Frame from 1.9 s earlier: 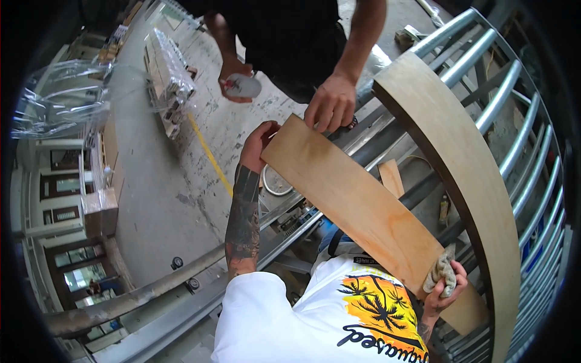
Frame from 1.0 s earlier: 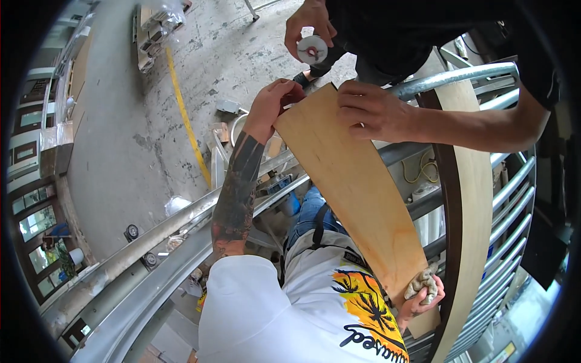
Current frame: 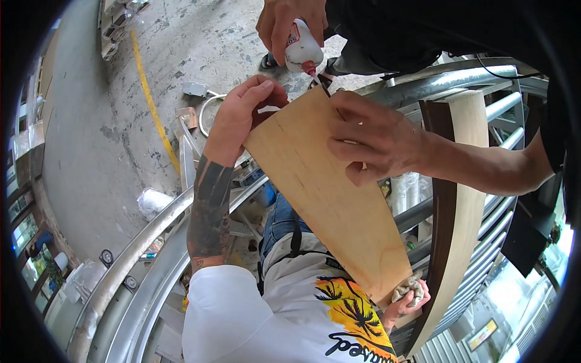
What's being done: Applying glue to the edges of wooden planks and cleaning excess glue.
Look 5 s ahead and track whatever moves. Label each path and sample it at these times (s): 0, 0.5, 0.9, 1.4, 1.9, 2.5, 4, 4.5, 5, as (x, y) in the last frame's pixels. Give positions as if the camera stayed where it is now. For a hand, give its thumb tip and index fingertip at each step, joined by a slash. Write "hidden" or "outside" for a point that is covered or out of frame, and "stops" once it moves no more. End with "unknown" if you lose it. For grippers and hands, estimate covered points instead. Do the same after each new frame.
short wooden plank with dark edge: (356, 232) (353, 232) (354, 232) (356, 230) (355, 234) (355, 235) (355, 236) (368, 226) (355, 237)
left hand: (268, 81)/(281, 90) (269, 86)/(282, 94) (267, 88)/(280, 96) (269, 89)/(280, 97) (269, 91)/(280, 99) (266, 94)/(279, 103) (271, 98)/(293, 101) stops

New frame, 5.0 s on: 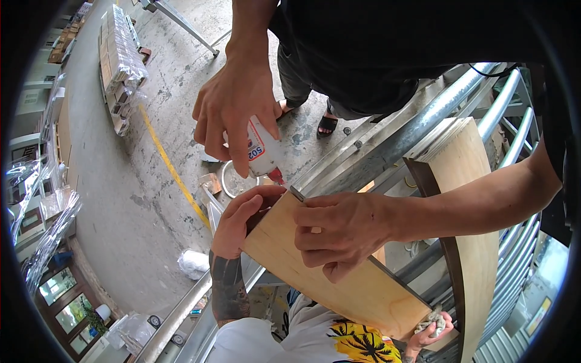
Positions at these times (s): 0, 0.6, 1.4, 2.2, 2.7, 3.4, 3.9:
short wooden plank with dark edge: (365, 292) (365, 295) (365, 295) (369, 291) (354, 294) (355, 299) (356, 300)
crumpled off-white rag: (432, 322) (431, 323) (432, 322) (434, 320) (414, 330) (413, 346) (415, 345)
left hand: (258, 196)/(281, 191) (257, 196)/(279, 190) (257, 195)/(280, 190) (265, 193)/(286, 188) (262, 196)/(282, 190) (262, 190)/(276, 172) (262, 190)/(272, 166)
right hand: (433, 324)/(439, 319) (432, 324)/(440, 319) (432, 323)/(440, 319) (438, 320)/(442, 317) (337, 234)/(342, 236) (343, 222)/(343, 229) (343, 217)/(340, 215)

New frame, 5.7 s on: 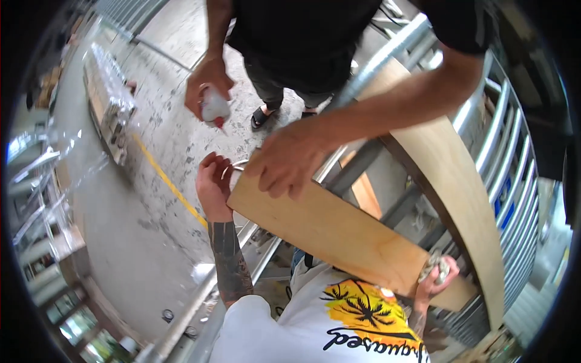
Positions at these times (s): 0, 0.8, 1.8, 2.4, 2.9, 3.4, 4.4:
short wooden plank with dark edge: (370, 250) (391, 258) (387, 246) (395, 257) (401, 266) (371, 261) (356, 252)
crumpled off-white rag: (436, 267) (431, 265) (427, 259) (417, 260) (439, 283) (426, 266) (389, 257)
left hand: (212, 163)/(214, 152) (280, 198)/(232, 193) (349, 207)/(346, 182) (323, 200)/(320, 178) (301, 222)/(301, 196) (208, 172)/(210, 171) (254, 190)/(242, 178)
right hand: (435, 268)/(444, 260) (425, 266)/(437, 264) (424, 261)/(435, 255) (407, 268)/(423, 259) (434, 287)/(446, 282) (425, 272)/(437, 261) (385, 271)/(388, 256)

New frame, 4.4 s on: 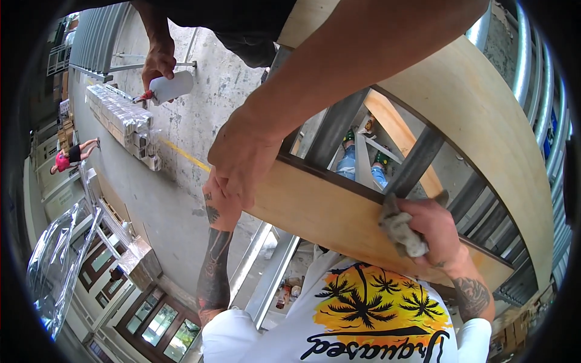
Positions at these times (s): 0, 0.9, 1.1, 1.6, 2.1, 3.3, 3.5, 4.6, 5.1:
short wooden plank with dark edge: (359, 225) (365, 235) (364, 238) (370, 225) (372, 222) (363, 217) (356, 230) (369, 223) (369, 223)
crumpled off-white rag: (402, 228) (310, 182) (352, 200) (444, 237) (441, 230) (451, 222) stops
left hand: (240, 175)/(229, 165) (241, 177)/(232, 167) (241, 187)/(227, 175) (220, 178)/(212, 172) (234, 155)/(223, 138) (243, 150)/(247, 138) (228, 193)/(255, 225) (247, 218)/(258, 210) (243, 186)/(266, 181)
right hand: (398, 245)/(401, 227) (338, 205)/(312, 181) (371, 217)/(356, 196) (435, 249)/(456, 237) (442, 234)/(453, 229) (455, 224)/(461, 216) stops

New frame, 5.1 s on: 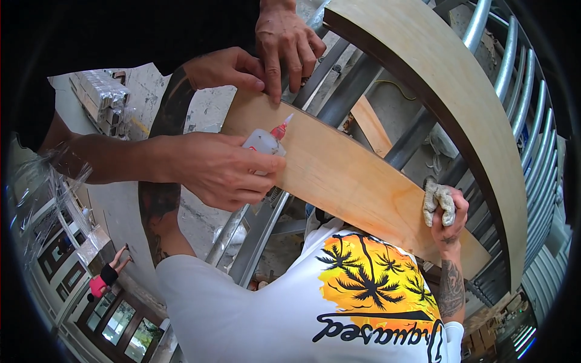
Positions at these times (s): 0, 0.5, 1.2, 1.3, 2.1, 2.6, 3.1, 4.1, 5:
left hand: (243, 145)/(266, 144) (259, 132)/(280, 154) (257, 131)/(280, 151) (240, 139)/(262, 148) (233, 96)/(244, 85) (269, 93)/(267, 92) (270, 93)/(264, 98) stops

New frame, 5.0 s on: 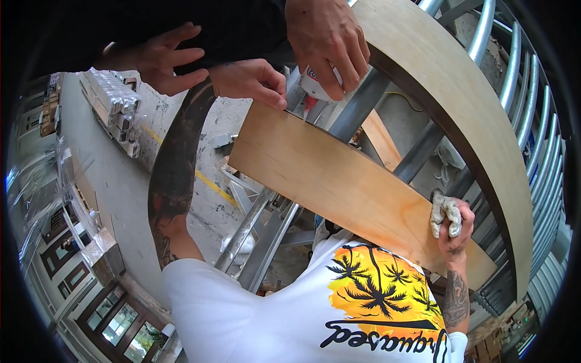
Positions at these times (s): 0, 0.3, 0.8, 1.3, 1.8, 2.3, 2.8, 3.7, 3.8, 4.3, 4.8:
short wooden plank with dark edge: (379, 201) (379, 201) (379, 205) (379, 204) (381, 205) (385, 209) (378, 210) (414, 216) (400, 211) (427, 215) (462, 255)
crumpled off-white rag: (445, 213) (445, 213) (444, 214) (444, 214) (444, 214) (516, 187) (466, 189) (360, 165) (368, 166) (330, 123) (494, 235)
left hand: (285, 108)/(277, 110) (281, 107)/(274, 109) (281, 104)/(280, 105) (318, 96)/(318, 98) (275, 102)/(282, 101) (284, 148)/(283, 113) (288, 153)/(285, 114) (240, 93)/(248, 84) (259, 103)/(265, 84) (363, 238)/(364, 208) (421, 251)/(452, 232)

